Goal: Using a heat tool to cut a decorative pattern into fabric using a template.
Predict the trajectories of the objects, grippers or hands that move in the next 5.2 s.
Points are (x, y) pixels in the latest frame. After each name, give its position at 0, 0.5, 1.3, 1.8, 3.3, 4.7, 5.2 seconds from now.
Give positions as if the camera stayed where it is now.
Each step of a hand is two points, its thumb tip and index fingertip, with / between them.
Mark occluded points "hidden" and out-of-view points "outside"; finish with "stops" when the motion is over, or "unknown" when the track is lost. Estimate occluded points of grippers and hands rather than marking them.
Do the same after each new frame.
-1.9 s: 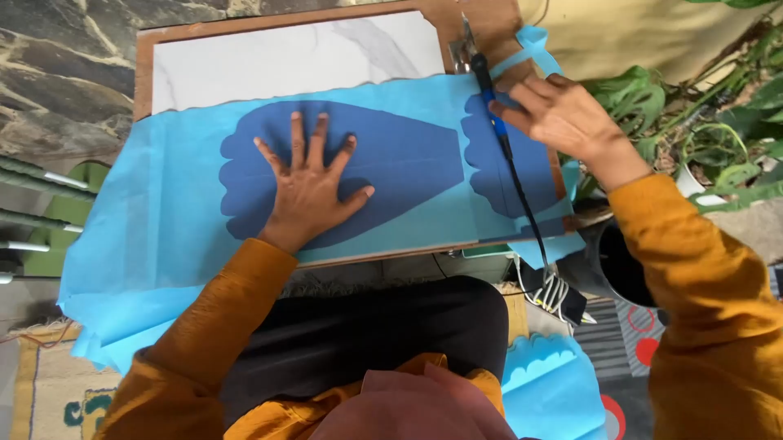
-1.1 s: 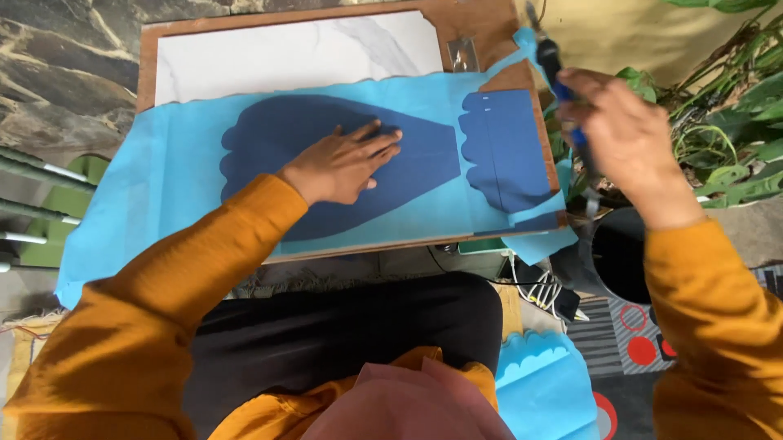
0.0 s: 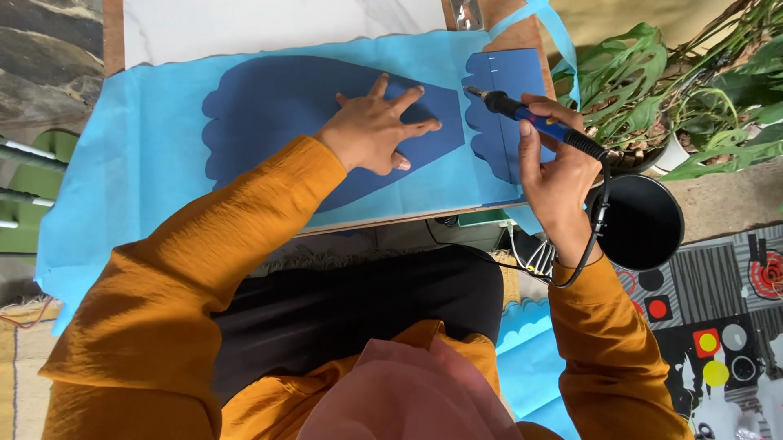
blue and black soldering iron: (531, 117) (526, 118) (521, 128) (523, 142) (530, 172) (516, 124) (520, 94)
left hand: (407, 165)/(439, 123) (408, 169)/(446, 114) (400, 162)/(445, 115) (398, 158)/(446, 115) (397, 159)/(447, 114) (396, 158)/(448, 114) (412, 168)/(425, 100)
right hand: (526, 124)/(535, 105) (519, 122)/(529, 105) (516, 132)/(526, 118) (517, 146)/(525, 134) (524, 173)/(534, 160) (510, 126)/(519, 115) (513, 91)/(520, 83)

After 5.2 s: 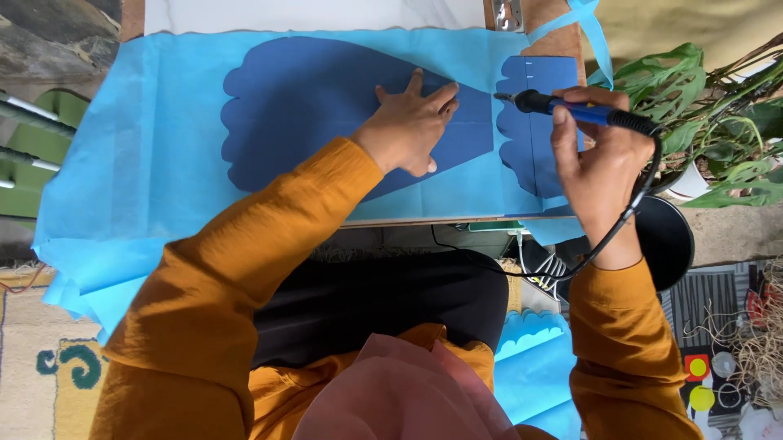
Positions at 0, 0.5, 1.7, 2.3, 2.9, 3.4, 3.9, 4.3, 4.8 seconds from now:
blue and black soldering iron: (565, 110) (566, 88) (528, 67) (501, 54) (474, 43) (455, 37) (433, 27) (416, 19) (396, 13)
left hand: (433, 172)/(454, 102) (430, 171)/(456, 102) (434, 172)/(440, 96) (439, 169)/(414, 78) (439, 170)/(409, 81) (429, 153)/(397, 81) (431, 154)/(392, 76) (414, 140)/(388, 78) (418, 142)/(368, 74)
right hand: (560, 106)/(566, 98) (562, 84)/(562, 103) (520, 68)/(523, 64) (492, 56)/(495, 50) (463, 47)/(468, 35) (441, 39)/(452, 29) (418, 31)/(427, 15) (404, 23)/(409, 10) (383, 18)/(387, 4)

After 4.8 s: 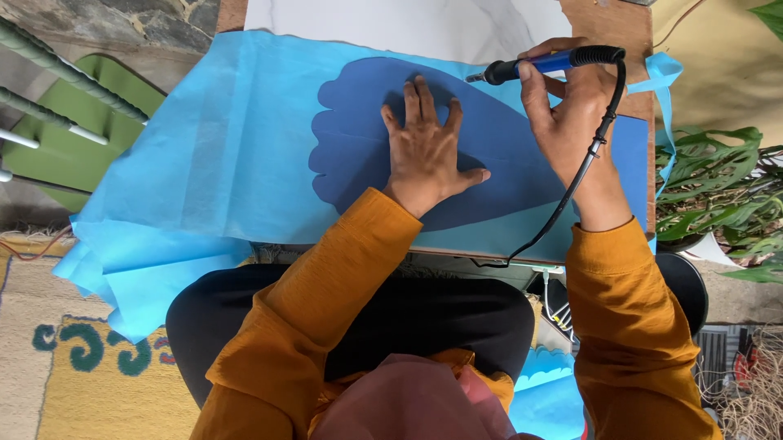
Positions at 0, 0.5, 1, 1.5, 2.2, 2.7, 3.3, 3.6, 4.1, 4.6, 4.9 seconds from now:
blue and black soldering iron: (536, 65) (516, 56) (495, 48) (473, 41) (446, 32) (430, 28) (407, 28) (398, 30) (378, 30) (369, 35) (363, 42)
left hand: (488, 176)/(452, 102) (481, 169)/(452, 100) (475, 165)/(436, 98) (473, 165)/(437, 100) (469, 164)/(426, 97) (469, 164)/(423, 101) (454, 155)/(423, 99) (454, 155)/(412, 97) stops
right hand: (524, 68)/(527, 53) (505, 57)/(509, 46) (485, 53)/(491, 36) (462, 46)/(468, 29) (437, 44)/(443, 20) (422, 38)/(426, 18) (398, 34)/(404, 19) (388, 38)/(396, 20) (366, 41)/(378, 20) (357, 43)/(366, 24) (352, 48)/(361, 31)

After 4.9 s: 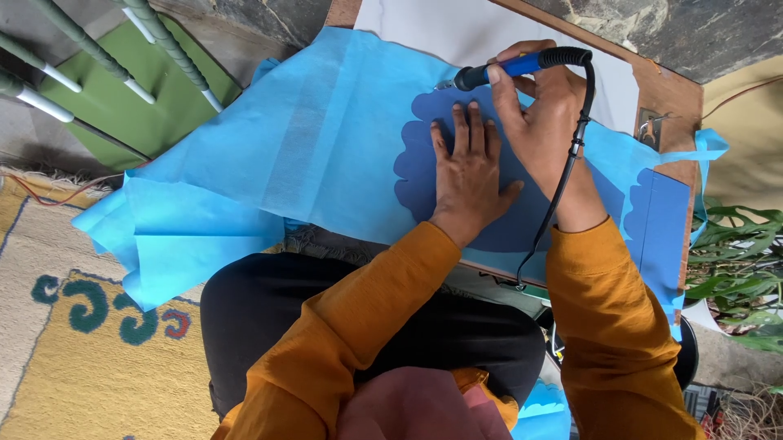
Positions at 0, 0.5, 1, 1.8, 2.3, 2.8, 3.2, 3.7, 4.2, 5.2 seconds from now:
blue and black soldering iron: (503, 70) (497, 72) (486, 74) (480, 83) (480, 91) (488, 97) (499, 101) (488, 96) (477, 82) (492, 98)
left hand: (520, 184)/(489, 119) (522, 183)/(491, 119) (523, 182)/(487, 116) (522, 180)/(496, 114) (519, 180)/(494, 119) (514, 182)/(492, 123) (512, 182)/(488, 135) stops
right hand: (493, 74)/(501, 60) (487, 76)/(494, 64) (475, 75)/(482, 63) (469, 86)/(478, 74) (470, 91)/(479, 84) (479, 98)/(483, 89) (488, 100)/(495, 92) (477, 97)/(483, 88) (467, 86)/(474, 77) (481, 103)/(487, 90)

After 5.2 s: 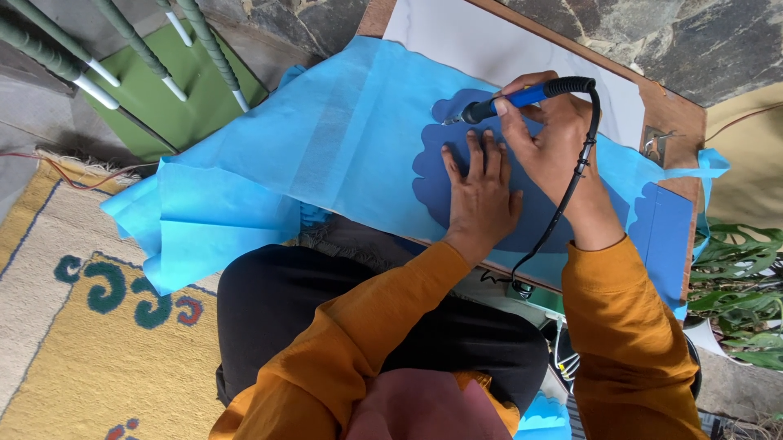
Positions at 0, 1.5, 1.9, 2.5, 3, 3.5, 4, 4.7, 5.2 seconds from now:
blue and black soldering iron: (510, 101) (502, 98) (490, 101) (487, 112) (489, 122) (487, 115) (488, 118) (480, 126) (475, 135)
left hand: (520, 191)/(502, 143) (517, 192)/(501, 150) (519, 193)/(506, 137) (519, 193)/(505, 139) (519, 191)/(501, 141) (518, 190)/(500, 141) (513, 196)/(503, 143) (513, 203)/(502, 149) (514, 202)/(497, 160)
right hand: (501, 104)/(506, 95) (493, 99)/(499, 90) (480, 101)/(487, 91) (478, 113)/(485, 104) (480, 122)/(485, 112) (477, 116)/(483, 106) (480, 119)/(483, 112) (468, 128)/(474, 118) (461, 136)/(464, 121)

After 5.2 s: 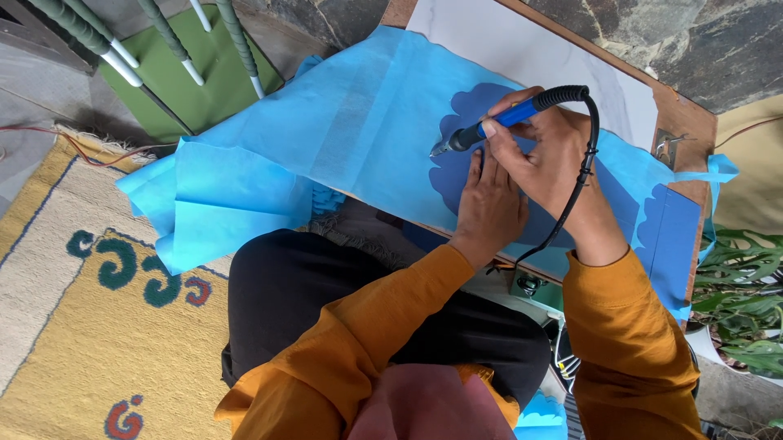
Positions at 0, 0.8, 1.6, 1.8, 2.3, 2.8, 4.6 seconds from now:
blue and black soldering iron: (499, 122) (508, 126) (507, 129) (512, 133) (505, 134) (496, 142) hidden
left hand: (527, 196)/(512, 154) (524, 196)/(520, 161) (520, 203)/(519, 160) (528, 217)/(514, 163) (526, 221)/(521, 172) (526, 223)/(523, 168) (489, 195)/(495, 176)
right hand: (485, 122)/(490, 107) (497, 122)/(500, 115) (496, 128)/(500, 120) (503, 131)/(506, 127) (495, 135)/(499, 127) (485, 145)/(489, 132) unknown

